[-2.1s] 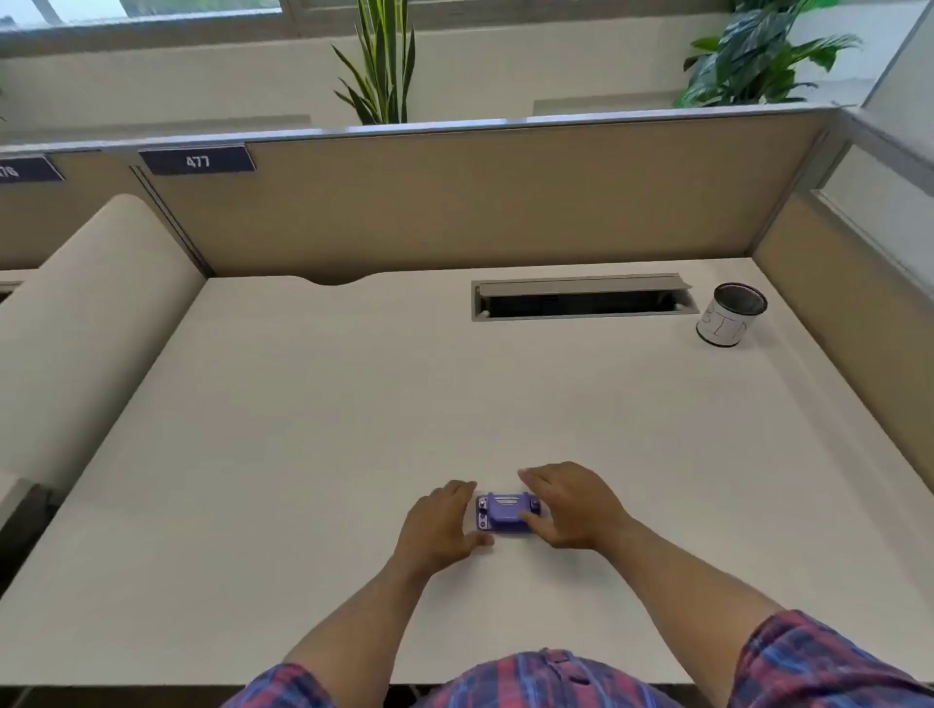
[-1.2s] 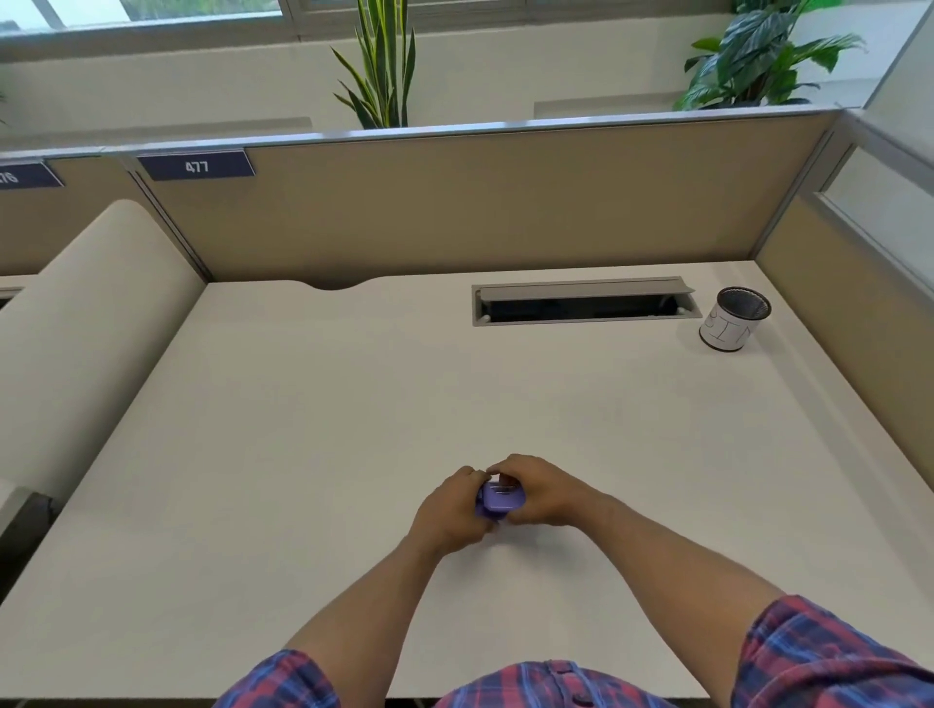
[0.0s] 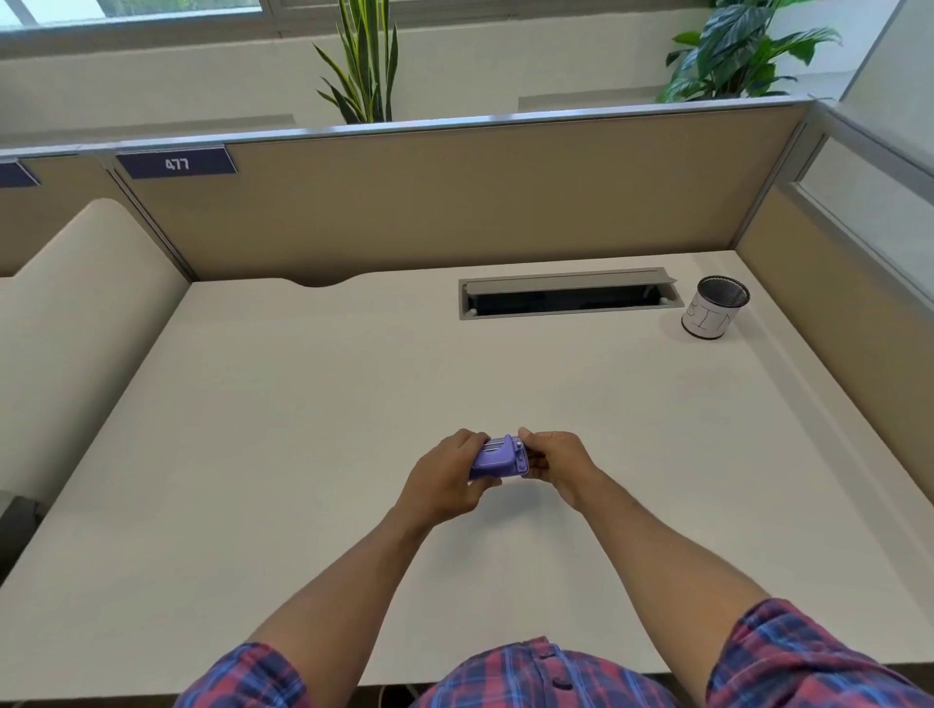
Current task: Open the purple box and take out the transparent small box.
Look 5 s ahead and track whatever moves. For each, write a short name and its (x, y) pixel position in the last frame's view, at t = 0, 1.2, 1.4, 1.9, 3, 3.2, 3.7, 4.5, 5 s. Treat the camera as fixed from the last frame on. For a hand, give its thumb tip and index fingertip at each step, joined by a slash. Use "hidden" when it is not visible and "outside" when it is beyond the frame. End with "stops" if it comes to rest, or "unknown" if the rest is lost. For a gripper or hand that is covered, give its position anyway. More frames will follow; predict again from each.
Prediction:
purple box (hole punch): (499, 458) (500, 449) (501, 456) (503, 461) (504, 449) (504, 447) (505, 440) (492, 441) (490, 435)
left hand: (496, 479)/(490, 442) (496, 470)/(492, 440) (496, 476)/(493, 445) (472, 463)/(481, 433) (470, 447)/(486, 439) (472, 443)/(486, 435) (489, 460)/(484, 423) (498, 471)/(489, 429) (499, 463)/(487, 422)
right hand: (520, 433)/(510, 448) (520, 456)/(503, 450) (525, 435)/(507, 432) (507, 447)/(502, 443) (505, 456)/(505, 439) (505, 451)/(505, 435) (514, 448)/(511, 431) (517, 450)/(497, 432) (525, 432)/(501, 418)

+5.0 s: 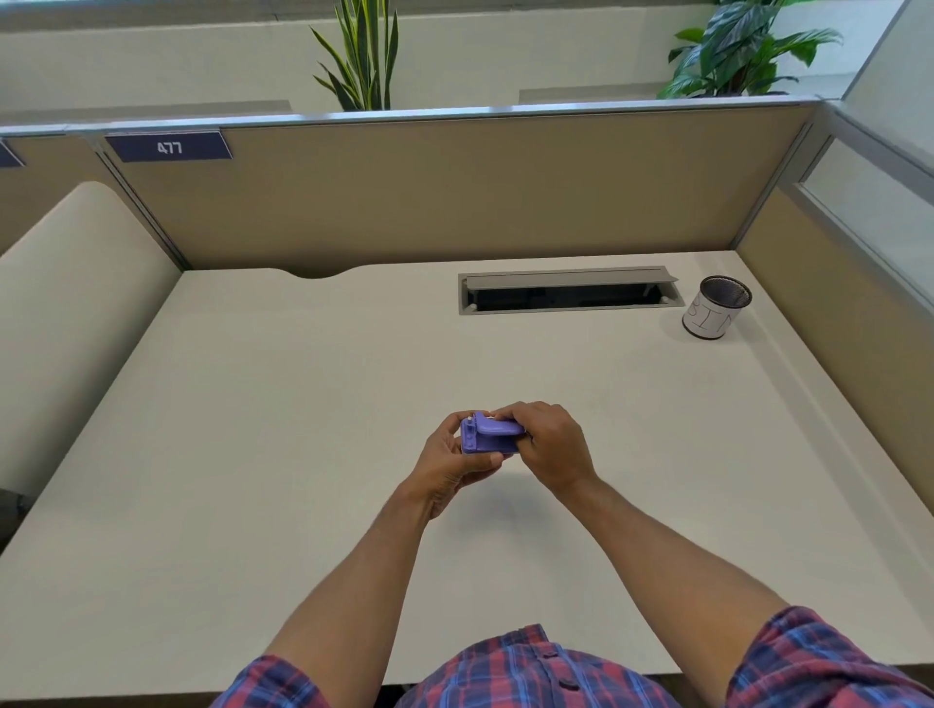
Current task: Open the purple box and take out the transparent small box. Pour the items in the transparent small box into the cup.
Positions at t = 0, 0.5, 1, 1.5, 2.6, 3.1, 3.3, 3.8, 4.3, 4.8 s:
purple box (hole punch): (492, 434) (493, 430) (493, 419) (556, 428) (569, 481) (579, 493) stops
small transparent box: hidden hidden (485, 445) (487, 434) (491, 428) (522, 416) (550, 401) (641, 353) (713, 295) (750, 290)
left hand: (501, 462)/(488, 419) (501, 461)/(490, 420) (502, 461)/(488, 419) (492, 460)/(477, 422) (497, 453)/(482, 415) (527, 444)/(512, 403) (553, 429)/(541, 388) (646, 370)/(627, 333) (694, 311)/(684, 291) (716, 322)/(716, 281)
right hand: (528, 431)/(503, 417) (529, 423)/(511, 411) (524, 421)/(513, 407) (575, 439)/(579, 438) (572, 497)/(581, 478) (566, 395)/(555, 412) (582, 392)/(574, 392) (672, 359)/(669, 356) (741, 307)/(740, 307) (781, 300)/(778, 298)

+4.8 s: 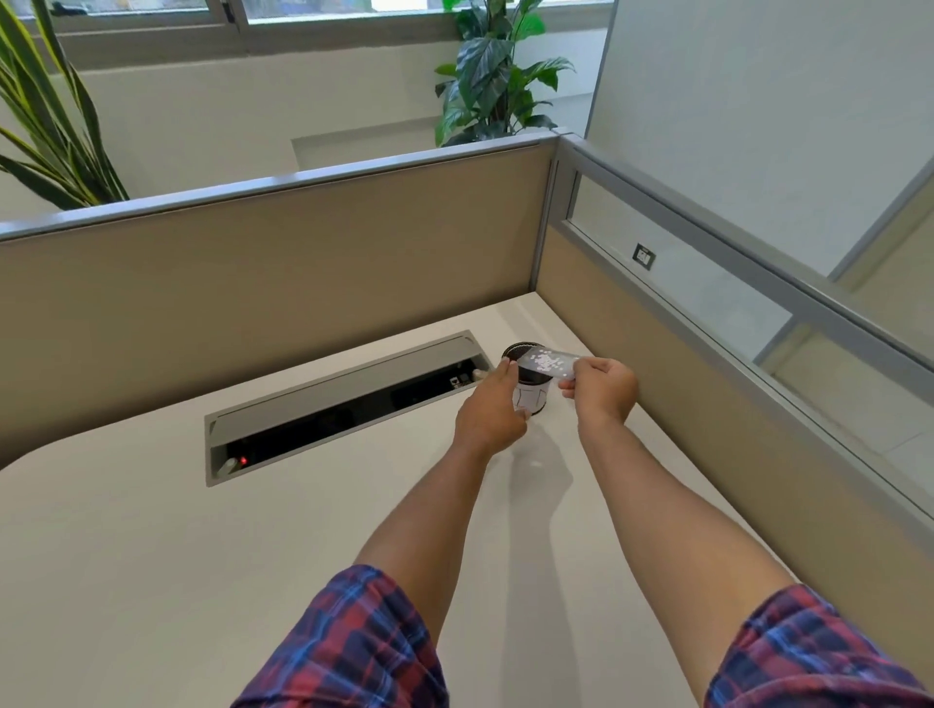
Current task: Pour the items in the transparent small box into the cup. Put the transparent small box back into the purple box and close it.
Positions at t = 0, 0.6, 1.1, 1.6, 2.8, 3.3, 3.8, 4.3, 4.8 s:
small transparent box: (550, 363) (543, 361) (528, 360) (533, 366) (520, 386) (447, 505) (356, 676) outside outside
left hand: (526, 413)/(513, 360) (535, 423)/(518, 368) (535, 428)/(517, 369) (536, 430)/(517, 368) (511, 417)/(477, 359) (441, 544)/(410, 483) outside/(336, 655) outside outside
right hand: (583, 371)/(580, 367) (567, 339)/(564, 344) (550, 356)/(547, 357) (539, 347)/(538, 349) (548, 370)/(547, 371) (481, 491)/(478, 489) (386, 674)/(407, 674) outside outside

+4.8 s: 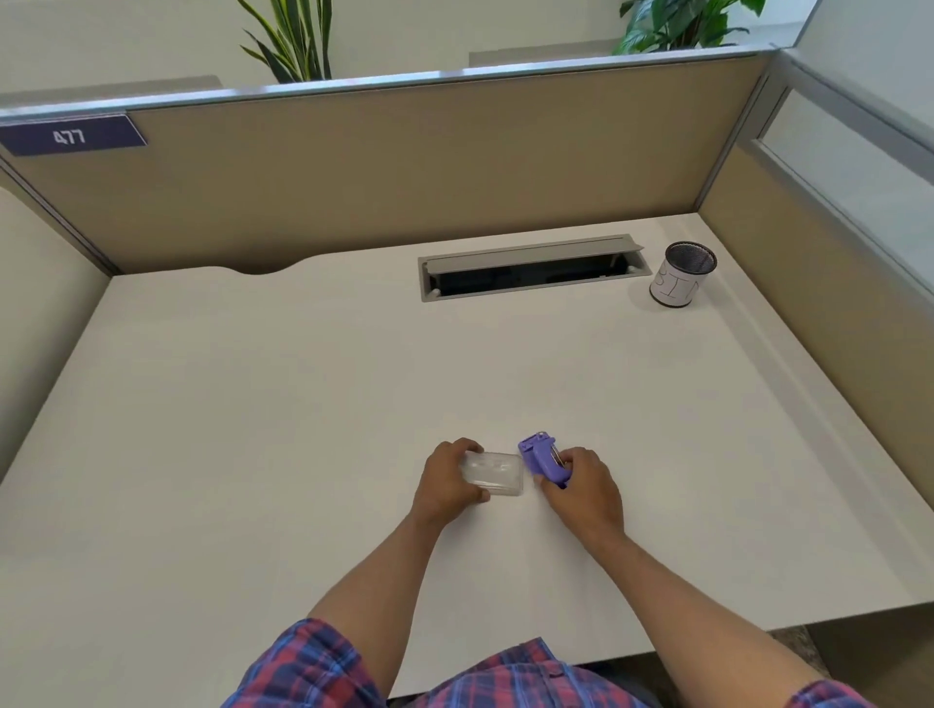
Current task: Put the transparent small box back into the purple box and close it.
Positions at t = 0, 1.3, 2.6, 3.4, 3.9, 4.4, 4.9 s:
purple box (hole punch): (544, 458) (484, 452) (498, 456) (495, 446) (497, 441) stops
left hand: (483, 501)/(480, 459) (473, 469)/(481, 442) (465, 458)/(483, 448) (466, 443)/(483, 438) (466, 442)/(487, 434) stops
right hand: (541, 479)/(559, 469) (503, 462)/(495, 434) (522, 440)/(518, 451) (493, 448)/(493, 426) (505, 445)/(498, 432) (510, 437)/(499, 430) (516, 439)/(503, 431)

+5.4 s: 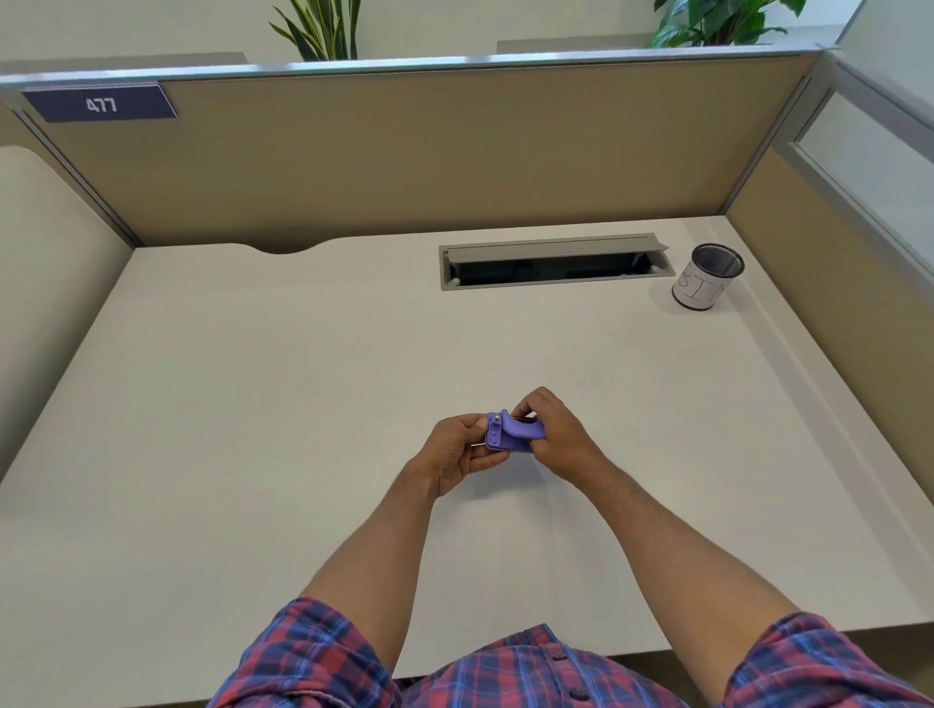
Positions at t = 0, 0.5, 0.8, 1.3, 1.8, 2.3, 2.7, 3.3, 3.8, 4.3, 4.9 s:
purple box (hole punch): (514, 431) (519, 433) (508, 435) (498, 438) (502, 438) (510, 461) (520, 474) (512, 442) (501, 441) (490, 448) (506, 440)
left hand: (487, 426)/(506, 424) (484, 432)/(501, 427) (477, 443)/(491, 432) (464, 443)/(478, 434) (471, 442)/(484, 431) (479, 448)/(488, 442) (494, 454)/(499, 456) (484, 439)/(490, 436) (476, 443)/(483, 450) (482, 450)/(494, 450) (475, 452)/(485, 451)
right hand: (536, 438)/(523, 427) (540, 446)/(534, 411) (518, 452)/(520, 420) (528, 446)/(523, 434) (534, 433)/(523, 432) (520, 453)/(525, 459) (526, 454)/(516, 459) (496, 455)/(496, 423) (482, 448)/(487, 441) (485, 436)/(496, 443) (534, 425)/(534, 436)

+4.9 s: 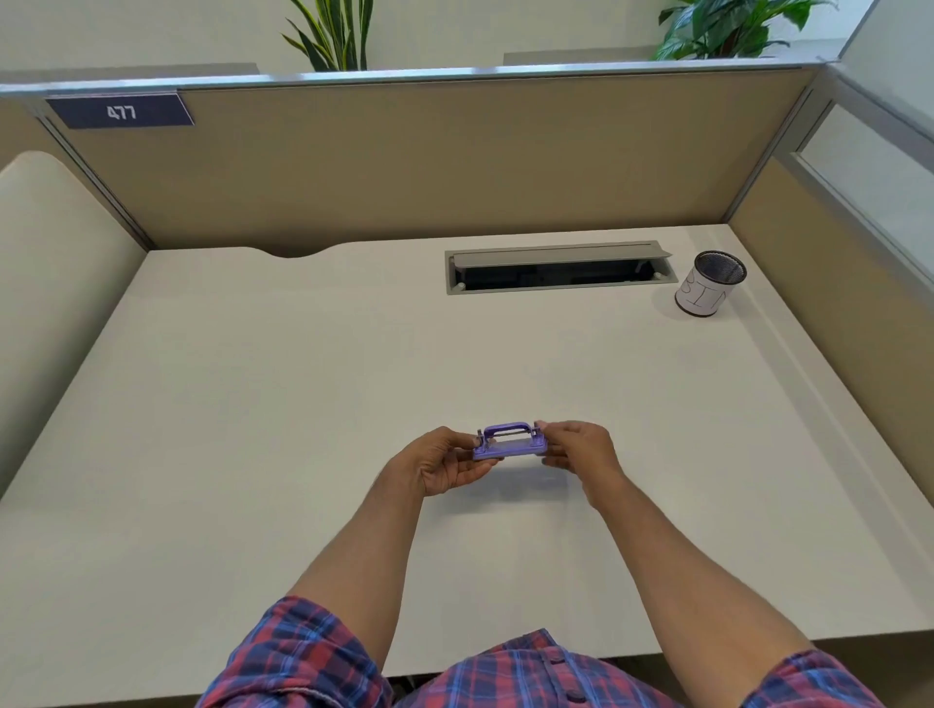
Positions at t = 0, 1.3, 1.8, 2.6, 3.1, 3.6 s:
purple box (hole punch): (509, 441) (490, 474) (488, 479) stops
left hand: (478, 452)/(489, 452) (453, 475)/(464, 473) (453, 484)/(457, 483) (450, 486)/(453, 481) (455, 495)/(451, 483) (457, 508)/(448, 485)
right hand: (537, 426)/(537, 437) (510, 503)/(504, 468) (507, 489)/(513, 482) (505, 489)/(517, 484) (502, 493)/(512, 480) (513, 495)/(510, 478)

